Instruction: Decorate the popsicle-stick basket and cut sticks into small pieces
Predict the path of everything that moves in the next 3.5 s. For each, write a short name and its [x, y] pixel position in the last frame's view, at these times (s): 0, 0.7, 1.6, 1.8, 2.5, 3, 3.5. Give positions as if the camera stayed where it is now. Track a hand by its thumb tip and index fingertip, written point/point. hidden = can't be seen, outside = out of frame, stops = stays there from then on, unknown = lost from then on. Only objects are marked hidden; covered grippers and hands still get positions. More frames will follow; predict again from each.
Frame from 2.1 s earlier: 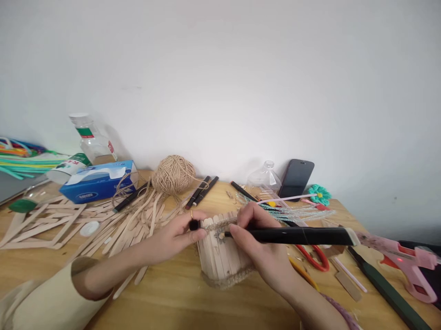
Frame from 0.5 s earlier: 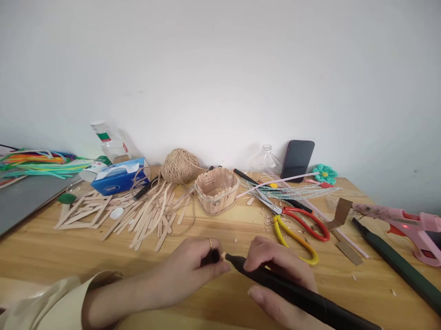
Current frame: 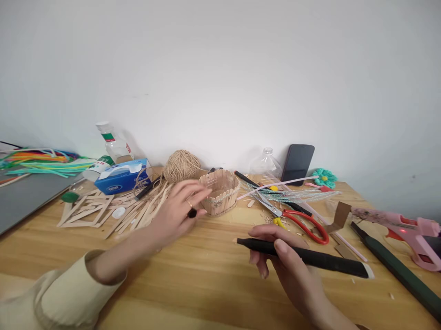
popsicle-stick basket: [220, 192] [221, 200] [216, 214] stops
black marker with cream end: [303, 257] [293, 218] hidden hidden [181, 189] stops
black marker with orange end: [296, 207] [296, 207] [296, 207] [296, 207] [296, 206] [296, 205] [326, 182]
black marker cap: [192, 213] [207, 209] hidden hidden hidden hidden hidden
left hand: [206, 212]/[213, 197] [216, 210]/[219, 209] [221, 287]/[232, 304] unknown
right hand: [273, 241]/[250, 236] [237, 206]/[241, 206] [221, 316]/outside [221, 304]/outside [287, 219]/[286, 221] [297, 209]/[298, 201] [326, 173]/[331, 183]

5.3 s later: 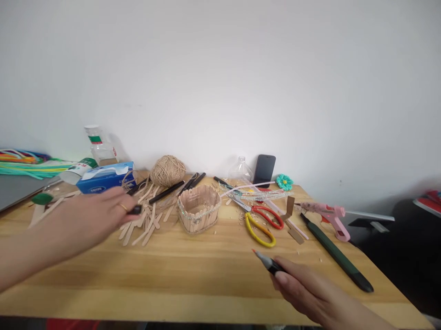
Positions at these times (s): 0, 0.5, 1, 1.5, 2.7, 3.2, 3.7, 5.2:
black marker with orange end: [277, 270] [254, 273] [288, 214] [227, 180] [213, 171] [213, 171] [212, 172] [216, 172]
black marker cap: [135, 209] [190, 235] [190, 215] [187, 195] stops
left hand: [154, 214]/[145, 215] [184, 229]/[193, 234] [195, 218]/[192, 217] [193, 194]/[195, 197] [193, 199]/[195, 201] stops
right hand: [271, 267]/[257, 261] [254, 272]/[239, 261] [258, 226]/[251, 206] [209, 189]/[213, 194] [200, 193]/[209, 198] stops

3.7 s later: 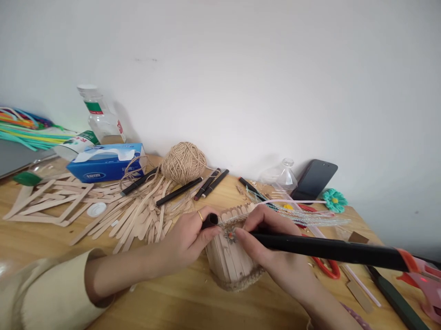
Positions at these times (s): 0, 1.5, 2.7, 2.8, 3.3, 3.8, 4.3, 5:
popsicle-stick basket: [234, 250] [234, 250] [234, 249] [234, 249] [233, 249] [234, 249] [235, 240] [234, 239]
black marker with orange end: [324, 248] [330, 250] [332, 252] [331, 253] [328, 254] [332, 252] [351, 229] [332, 249]
black marker cap: [210, 221] [209, 221] [208, 221] [209, 222] [209, 221] [209, 221] [206, 212] [204, 210]
left hand: [219, 225]/[221, 227] [217, 227]/[219, 228] [216, 225]/[218, 226] [216, 226]/[219, 227] [218, 225]/[221, 225] [218, 225]/[220, 226] [216, 216]/[215, 220] [214, 215]/[216, 216]
right hand: [235, 227]/[248, 241] [237, 228]/[251, 242] [236, 229]/[251, 243] [235, 229]/[250, 243] [236, 231]/[249, 244] [237, 227]/[252, 241] [276, 203]/[281, 222] [258, 218]/[258, 226]

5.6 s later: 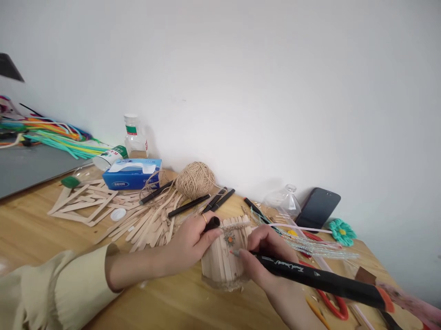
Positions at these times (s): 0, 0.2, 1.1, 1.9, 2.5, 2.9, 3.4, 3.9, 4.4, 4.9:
black marker with orange end: [310, 277] [302, 268] [300, 264] [300, 262] [299, 264] [299, 264] [299, 264] [300, 287] [274, 281] [268, 276]
black marker cap: [212, 224] [213, 224] [213, 223] [212, 223] [213, 223] [213, 223] [214, 223] [213, 231] [215, 234] [216, 233]
left hand: [218, 227]/[217, 229] [219, 226]/[217, 231] [219, 226]/[218, 226] [218, 226]/[217, 227] [220, 226]/[218, 227] [219, 226]/[218, 228] [220, 225]/[217, 229] [221, 230]/[218, 231] [220, 232]/[216, 241] [221, 232]/[217, 242]
right hand: [241, 246]/[255, 256] [239, 245]/[252, 255] [239, 241]/[250, 254] [239, 243]/[251, 256] [237, 241]/[248, 254] [236, 242]/[247, 253] [236, 243]/[248, 255] [245, 250]/[258, 261] [242, 257]/[253, 272] [239, 254]/[249, 267]

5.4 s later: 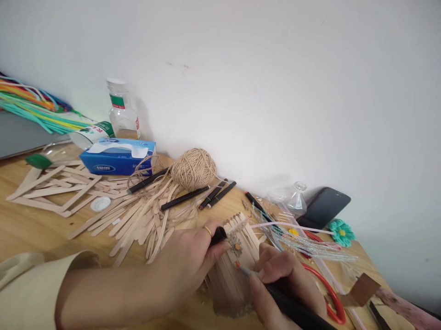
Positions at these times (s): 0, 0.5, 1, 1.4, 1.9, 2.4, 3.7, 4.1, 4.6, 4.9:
black marker with orange end: [293, 307] [293, 308] [292, 306] [293, 306] [296, 307] [300, 311] [313, 318] [314, 316] stops

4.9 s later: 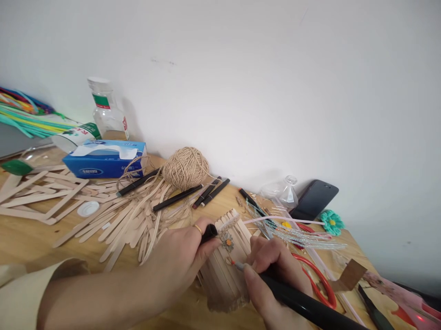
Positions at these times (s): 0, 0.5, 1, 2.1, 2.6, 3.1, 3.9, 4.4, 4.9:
popsicle-stick basket: [225, 261] [225, 259] [224, 257] [226, 235] [225, 221] [225, 216] [220, 218] stops
black marker with orange end: [303, 303] [336, 301] [365, 314] [362, 298] [364, 296] [344, 297] [291, 294] [268, 293] hidden
black marker cap: [209, 233] [209, 228] [212, 228] [208, 222] [205, 218] [209, 229] hidden hidden hidden
left hand: [216, 234]/[212, 238] [216, 227]/[211, 234] [222, 233]/[220, 236] [212, 225]/[219, 226] [213, 222]/[221, 219] [216, 232]/[216, 240] outside [224, 305]/[212, 299] [228, 302]/[226, 291]
right hand: [244, 261]/[260, 279] [260, 257]/[269, 276] [259, 255]/[274, 269] [276, 239]/[286, 248] [296, 240]/[287, 239] [280, 250]/[285, 274] unknown

